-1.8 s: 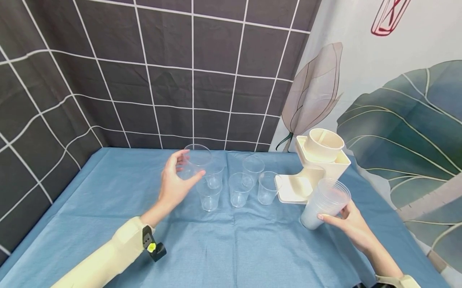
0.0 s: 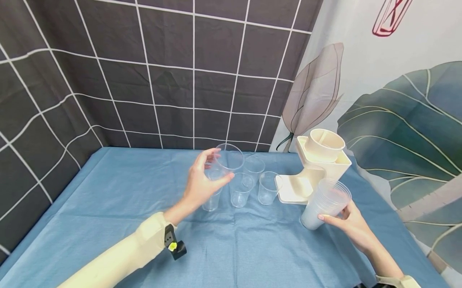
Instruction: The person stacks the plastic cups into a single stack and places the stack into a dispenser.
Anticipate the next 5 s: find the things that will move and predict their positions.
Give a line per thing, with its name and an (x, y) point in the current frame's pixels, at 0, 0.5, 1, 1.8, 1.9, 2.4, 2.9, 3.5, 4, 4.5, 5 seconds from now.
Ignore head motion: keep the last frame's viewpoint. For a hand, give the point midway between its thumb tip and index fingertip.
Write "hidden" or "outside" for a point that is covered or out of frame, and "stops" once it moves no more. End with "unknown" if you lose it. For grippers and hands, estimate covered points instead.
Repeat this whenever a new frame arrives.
clear plastic cup: (227, 163) (235, 165) (245, 166) (255, 169) (257, 170) (262, 171) (271, 173) (280, 174) (288, 176) (295, 176) (302, 177)
left hand: (229, 162) (238, 164) (247, 166) (258, 169) (259, 169) (263, 170) (272, 173) (281, 175) (290, 176) (299, 176) (305, 177)

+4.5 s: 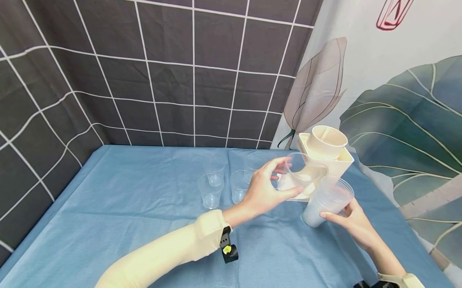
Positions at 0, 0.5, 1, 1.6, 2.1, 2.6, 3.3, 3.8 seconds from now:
clear plastic cup: (297, 174) (304, 174) (311, 174) (319, 173) (324, 171) (328, 168) (338, 166) (347, 168)
left hand: (301, 173) (306, 174) (312, 173) (318, 171) (323, 168) (326, 165) (335, 163) (344, 165)

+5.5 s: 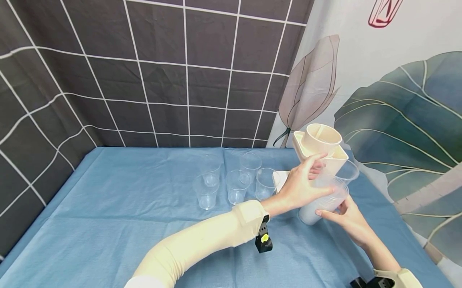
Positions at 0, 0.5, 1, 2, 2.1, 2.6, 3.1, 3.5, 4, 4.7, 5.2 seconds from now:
clear plastic cup: (336, 178) (334, 184) (332, 189) (330, 193) stops
left hand: (336, 170) (334, 177) (333, 181) (332, 182) (331, 183) (328, 182) (319, 186) (306, 185) (287, 187) (261, 196) (237, 197)

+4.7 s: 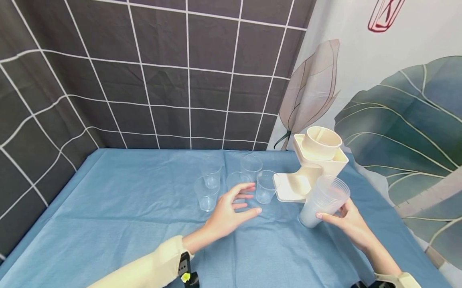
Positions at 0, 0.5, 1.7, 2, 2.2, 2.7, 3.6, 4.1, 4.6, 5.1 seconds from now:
clear plastic cup: (206, 194) (206, 194) (206, 194) (206, 194) (206, 194) (207, 193) (207, 195) (208, 197) (210, 199) (215, 202)
left hand: (261, 198) (238, 199) (199, 185) (202, 187) (204, 188) (209, 188) (210, 189) (211, 192) (215, 193) (222, 196)

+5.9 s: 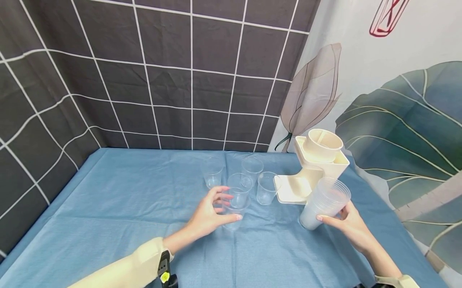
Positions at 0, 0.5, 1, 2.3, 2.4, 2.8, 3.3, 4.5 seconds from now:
clear plastic cup: (232, 208) (243, 209) (255, 207) (278, 203) (280, 201) (289, 196) (299, 191) (319, 176)
left hand: (238, 203) (248, 203) (261, 201) (286, 194) (287, 193) (293, 188) (301, 184) (317, 169)

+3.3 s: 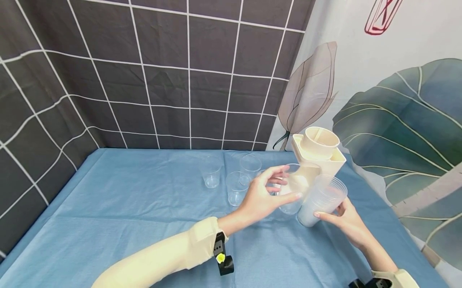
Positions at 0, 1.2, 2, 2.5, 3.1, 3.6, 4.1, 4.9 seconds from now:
clear plastic cup: (296, 188) (315, 173) (327, 164) (332, 165) (334, 168) (333, 171) (334, 176) (332, 183)
left hand: (298, 181) (314, 166) (324, 161) (329, 162) (332, 166) (331, 166) (333, 171) (333, 177)

